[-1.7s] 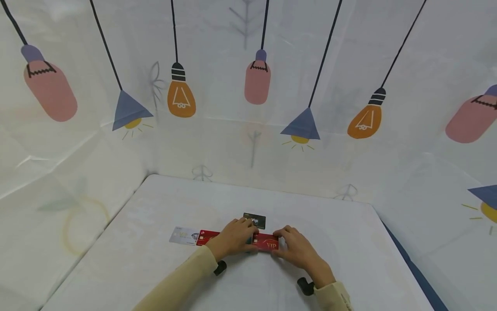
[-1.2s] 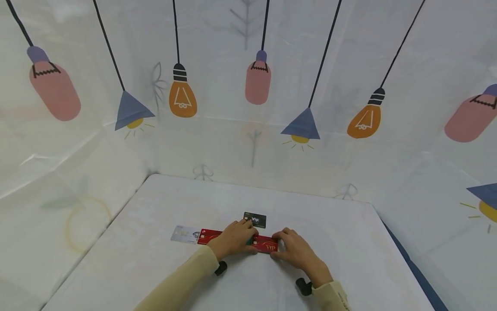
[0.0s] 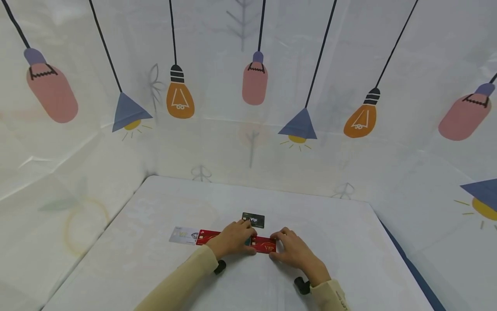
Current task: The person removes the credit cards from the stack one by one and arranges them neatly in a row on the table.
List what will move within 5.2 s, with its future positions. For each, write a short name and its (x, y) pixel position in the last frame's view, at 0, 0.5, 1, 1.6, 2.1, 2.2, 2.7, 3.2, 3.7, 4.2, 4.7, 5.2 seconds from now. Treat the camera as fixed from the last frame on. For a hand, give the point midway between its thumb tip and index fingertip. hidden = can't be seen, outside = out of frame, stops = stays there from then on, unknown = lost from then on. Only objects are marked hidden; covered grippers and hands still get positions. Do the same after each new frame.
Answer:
left hand: (257, 248) (254, 240) (248, 228) (247, 221) (247, 221) (247, 221) (247, 221) (247, 221) (247, 221) (247, 221) (248, 220) (254, 223)
right hand: (271, 251) (271, 245) (270, 232) (264, 222) (261, 225) (261, 224) (261, 224) (261, 224) (261, 225) (261, 225) (261, 223) (267, 227)

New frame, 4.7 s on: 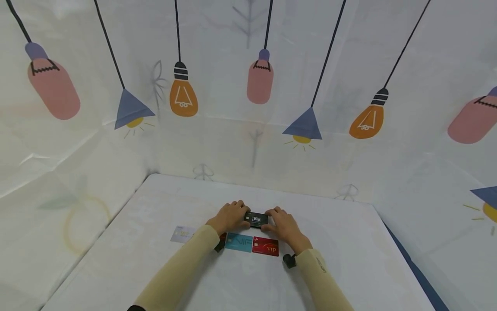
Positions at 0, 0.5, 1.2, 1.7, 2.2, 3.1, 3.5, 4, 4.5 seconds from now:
black VIP card: (256, 219) (261, 221) (272, 228) (284, 236) (292, 246) (293, 251) (292, 250) (288, 250) (288, 250)
left hand: (250, 220) (256, 224) (266, 230) (277, 238) (286, 247) (286, 252) (285, 252) (281, 240) (265, 226)
right hand: (264, 224) (270, 228) (281, 234) (293, 241) (301, 251) (301, 256) (301, 256) (299, 249) (285, 235)

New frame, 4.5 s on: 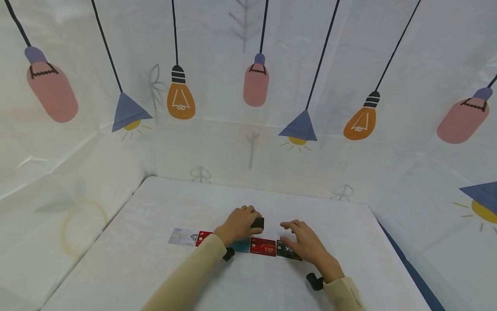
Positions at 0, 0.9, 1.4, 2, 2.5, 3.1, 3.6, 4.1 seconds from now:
left hand: (262, 227) (247, 223) (247, 224) (247, 226) (246, 226) (247, 225) (250, 227) (257, 229)
right hand: (282, 235) (263, 226) (262, 226) (261, 227) (259, 228) (259, 228) (263, 228) (270, 231)

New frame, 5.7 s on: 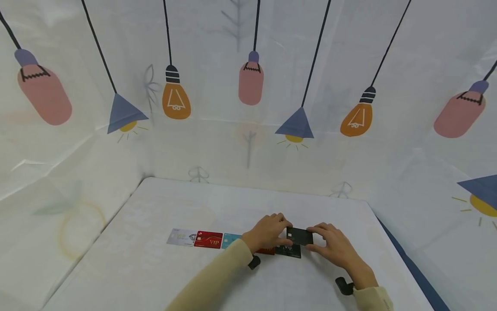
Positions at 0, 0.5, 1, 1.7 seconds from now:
plain black card: (300, 237) (308, 245) (315, 250) (314, 252)
left hand: (294, 239) (303, 248) (309, 253) (308, 255)
right hand: (310, 242) (318, 251) (324, 255) (324, 259)

